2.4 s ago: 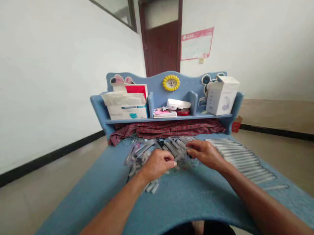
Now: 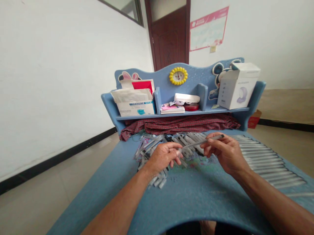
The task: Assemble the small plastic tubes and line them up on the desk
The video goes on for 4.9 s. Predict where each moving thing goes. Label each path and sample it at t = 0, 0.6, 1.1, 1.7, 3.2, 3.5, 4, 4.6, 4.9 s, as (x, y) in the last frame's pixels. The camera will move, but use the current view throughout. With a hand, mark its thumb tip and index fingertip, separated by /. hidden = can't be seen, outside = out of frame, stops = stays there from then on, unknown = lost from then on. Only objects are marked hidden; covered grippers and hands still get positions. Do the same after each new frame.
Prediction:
translucent gray pen tube: (200, 143) (197, 150) (198, 146) (197, 146) (230, 136) (227, 136) stops
left hand: (181, 152)/(183, 149) (176, 147)/(177, 144) (180, 149)/(179, 151) (180, 144)/(177, 151) (173, 143)/(171, 148) (170, 142)/(169, 145) (169, 143)/(168, 146) (175, 153)/(181, 145) (165, 145)/(167, 145)
right hand: (209, 140)/(209, 139) (201, 153)/(200, 151) (207, 146)/(205, 143) (204, 145)/(205, 144) (241, 136)/(235, 138) (233, 134)/(226, 135) (201, 150)/(205, 151) (188, 150)/(188, 153) (174, 140)/(176, 145)

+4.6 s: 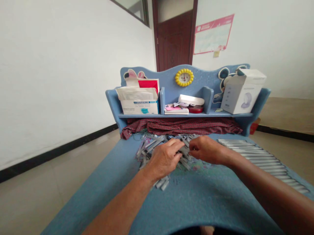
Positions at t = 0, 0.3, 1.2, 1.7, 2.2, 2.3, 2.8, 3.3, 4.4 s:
translucent gray pen tube: hidden hidden hidden hidden hidden hidden (156, 144) (168, 146) (164, 137)
thin pen refill: hidden hidden hidden (181, 148) (177, 136) (176, 136) (177, 137) (177, 143) hidden
left hand: (179, 154)/(186, 146) (169, 146)/(171, 146) (167, 146)/(167, 148) (166, 147)/(165, 148) (150, 141)/(151, 141) (151, 142)/(151, 142) (154, 144)/(154, 143) (168, 149)/(169, 150) (167, 138)/(167, 140)
right hand: (192, 152)/(192, 155) (179, 140)/(180, 146) (184, 157)/(184, 159) (183, 149)/(184, 153) (189, 138)/(192, 144) (189, 139)/(192, 145) (189, 139)/(192, 146) (181, 143)/(187, 149) (188, 153)/(185, 156)

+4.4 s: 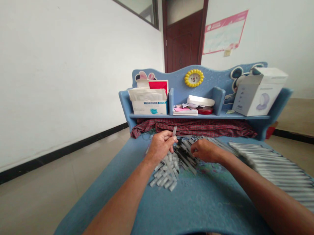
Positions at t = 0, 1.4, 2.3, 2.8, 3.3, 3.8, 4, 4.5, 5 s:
translucent gray pen tube: (174, 137) (180, 148) (181, 148) (184, 149) stops
left hand: (177, 138)/(177, 139) (184, 144)/(183, 148) (187, 145)/(186, 149) (188, 149)/(188, 153) (189, 152)/(189, 156) (188, 153)/(189, 159) (187, 154)/(190, 160) (187, 155)/(187, 164) (187, 153)/(187, 162)
right hand: (196, 154)/(194, 157) (184, 146)/(183, 147) (188, 138)/(186, 137) (191, 135)/(194, 138) (191, 136)/(192, 140) (191, 138)/(193, 142) (191, 139)/(193, 143) stops

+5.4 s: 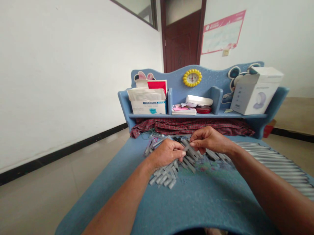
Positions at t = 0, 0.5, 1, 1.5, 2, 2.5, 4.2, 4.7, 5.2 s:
translucent gray pen tube: (184, 151) (184, 151) (185, 151) (183, 151) (182, 149) (182, 150) (182, 150) (180, 150) (171, 138)
left hand: (186, 155)/(186, 161) (186, 155)/(184, 161) (187, 155)/(185, 161) (184, 155)/(185, 159) (185, 154)/(183, 154) (185, 154)/(183, 155) (187, 154)/(183, 155) (184, 155)/(184, 156) (176, 138)/(172, 142)
right hand: (190, 146)/(193, 147) (191, 145)/(194, 147) (191, 145)/(195, 149) (188, 145)/(195, 149) (187, 145)/(191, 148) (187, 140)/(196, 149) (188, 138)/(196, 150) (188, 136)/(199, 147) (187, 143)/(192, 149)

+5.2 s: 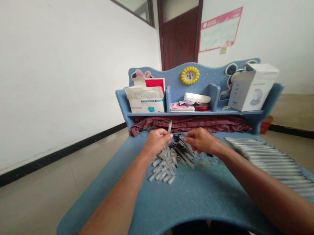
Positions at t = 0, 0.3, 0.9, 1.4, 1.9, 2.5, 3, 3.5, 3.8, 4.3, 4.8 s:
translucent gray pen tube: (169, 135) (168, 134) (169, 134) (169, 134) (169, 135) (169, 136) (169, 136) (166, 135) (164, 133) (163, 132) (167, 133)
small translucent pen cap: hidden hidden hidden hidden hidden hidden (175, 156) (180, 146) (176, 148) stops
left hand: (174, 136)/(170, 140) (173, 134)/(170, 138) (174, 134)/(171, 139) (175, 135)/(171, 139) (175, 135)/(171, 139) (174, 135)/(171, 139) (175, 135)/(171, 140) (171, 131)/(168, 136) (168, 129)/(166, 134) (166, 128)/(164, 133) (171, 130)/(169, 135)
right hand: (185, 140)/(190, 146) (186, 153)/(184, 156) (184, 155)/(183, 158) (183, 156)/(182, 156) (185, 157)/(183, 157) (177, 155)/(178, 156) (179, 157)/(178, 157) (179, 152)/(176, 150) (179, 145)/(174, 148) (175, 150)/(172, 143) (174, 151)/(174, 146)

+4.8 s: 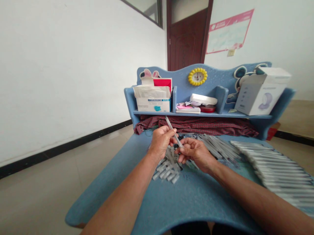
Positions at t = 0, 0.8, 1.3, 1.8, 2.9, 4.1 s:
translucent gray pen tube: (174, 132) (177, 134) (181, 133) (187, 137) (245, 141) (243, 143)
left hand: (177, 129)/(176, 133) (181, 133)/(179, 135) (180, 129)/(177, 134) (186, 132)/(183, 139) (189, 141)/(183, 148) (179, 145)/(176, 149)
right hand: (180, 150)/(179, 145) (182, 149)/(184, 141) (185, 138)/(181, 135) (184, 145)/(180, 145) (255, 140)/(248, 142) (180, 161)/(183, 163)

